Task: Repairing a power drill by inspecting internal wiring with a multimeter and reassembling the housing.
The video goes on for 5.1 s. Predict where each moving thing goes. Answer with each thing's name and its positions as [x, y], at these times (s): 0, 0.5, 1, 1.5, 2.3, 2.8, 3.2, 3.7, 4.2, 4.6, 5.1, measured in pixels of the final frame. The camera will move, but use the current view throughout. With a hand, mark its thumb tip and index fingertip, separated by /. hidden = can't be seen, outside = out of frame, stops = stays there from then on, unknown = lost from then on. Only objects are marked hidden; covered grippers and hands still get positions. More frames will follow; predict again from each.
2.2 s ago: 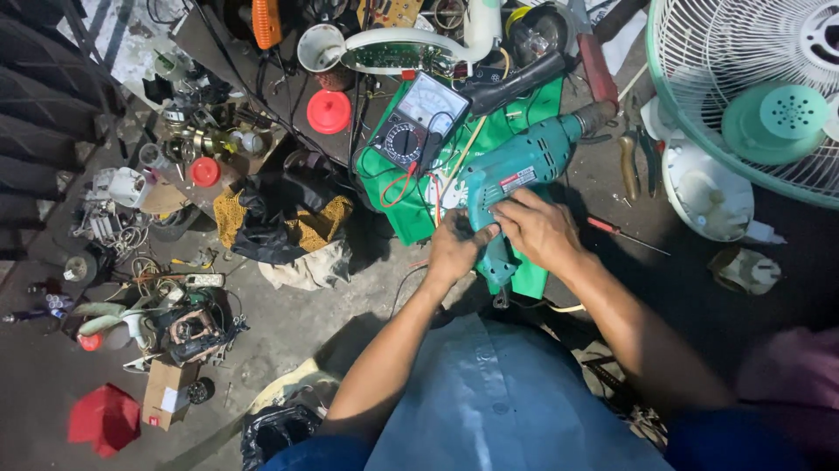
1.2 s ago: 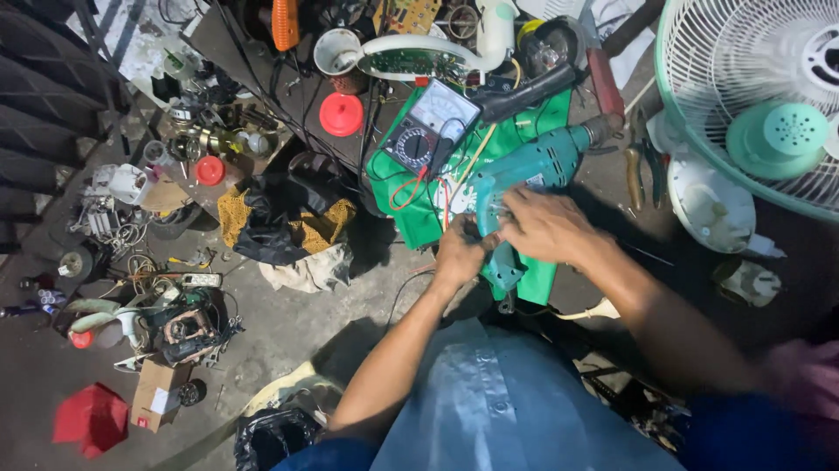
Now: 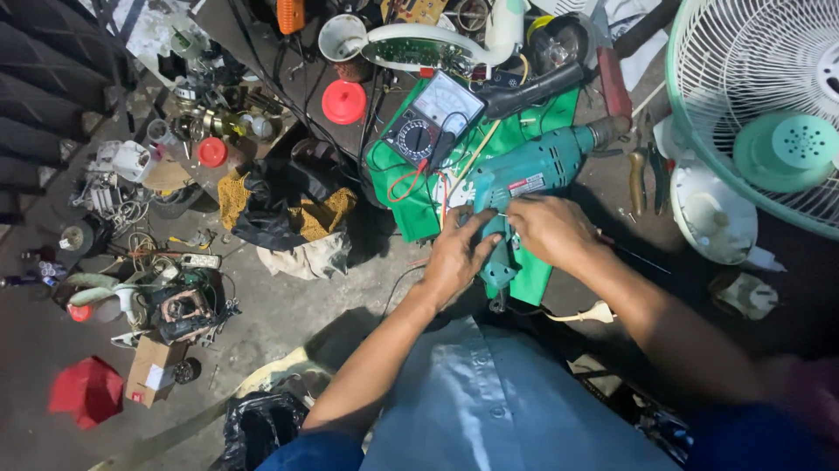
teal power drill: [520, 177] [521, 176] [527, 176] [531, 178] [527, 176] [524, 174] [524, 171] [521, 162] stops
dark-handled screwdriver: hidden hidden hidden [585, 230] [585, 230] [585, 230] [585, 230] [535, 256] [534, 254] [530, 259] [522, 258]
small metal screw: hidden hidden hidden [649, 177] [529, 253] [517, 261] [506, 267] hidden hidden hidden hidden
left hand: [498, 240]/[494, 213] [500, 233]/[498, 210] [513, 216]/[512, 211] [593, 207]/[603, 196] [483, 248]/[479, 255] [503, 279]/[494, 268] [504, 278]/[495, 268] [478, 253]/[473, 242] stops
right hand: [516, 223]/[514, 225] [516, 224]/[513, 224] [532, 223]/[524, 219] [653, 199]/[649, 183] [524, 262]/[522, 256] [514, 272]/[522, 274] [513, 274]/[517, 263] [537, 270]/[519, 236] [537, 265]/[528, 259] [534, 268]/[526, 259] [522, 265]/[516, 261]

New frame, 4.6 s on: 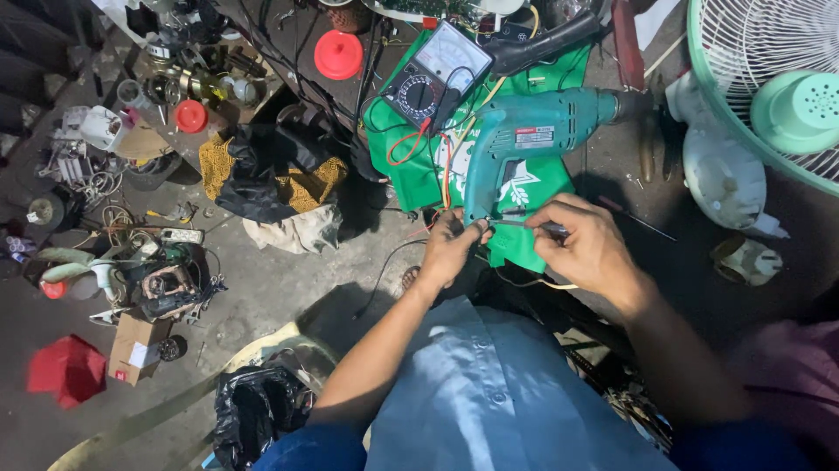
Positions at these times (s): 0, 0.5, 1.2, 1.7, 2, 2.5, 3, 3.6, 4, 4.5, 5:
right hand: [541, 238]/[533, 229] [530, 234]/[524, 230] [508, 235]/[500, 219] [494, 224]/[504, 210] [491, 238]/[497, 212] [497, 226]/[516, 219] [487, 223]/[522, 215] [499, 235]/[507, 215] [496, 223]/[519, 213] [495, 221]/[519, 215] [509, 232]/[507, 225]

